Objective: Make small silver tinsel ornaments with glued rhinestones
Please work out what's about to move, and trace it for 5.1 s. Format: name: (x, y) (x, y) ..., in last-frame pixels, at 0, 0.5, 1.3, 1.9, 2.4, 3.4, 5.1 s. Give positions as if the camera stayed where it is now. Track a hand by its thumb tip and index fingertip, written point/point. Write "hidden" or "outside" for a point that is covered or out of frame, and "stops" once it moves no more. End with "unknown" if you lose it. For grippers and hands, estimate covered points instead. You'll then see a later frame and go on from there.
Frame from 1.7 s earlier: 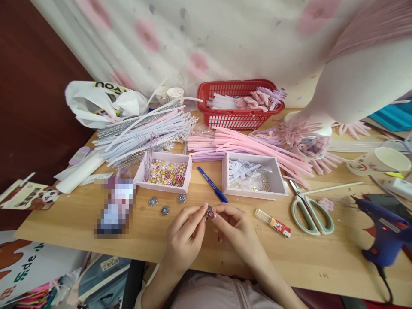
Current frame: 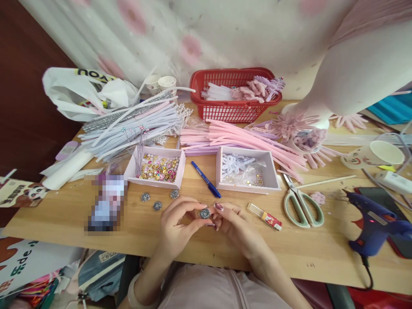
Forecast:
small silver tinsel ornament with rhinestone: (205, 213) (188, 204) (183, 194) stops
silver tinsel pipe cleaner: hidden hidden hidden hidden (134, 105) (248, 221) (266, 218)
left hand: (210, 217)/(206, 211) (189, 204)/(192, 201) (84, 183)/(105, 190) (135, 119)/(131, 114) (123, 110)/(124, 113) (208, 220)/(214, 223) (188, 219)/(186, 227)
right hand: (216, 207)/(211, 215) (214, 207)/(212, 210) (300, 216)/(287, 242) (284, 226)/(271, 248) (256, 215)/(257, 239) (232, 233)/(233, 218) (224, 216)/(215, 222)

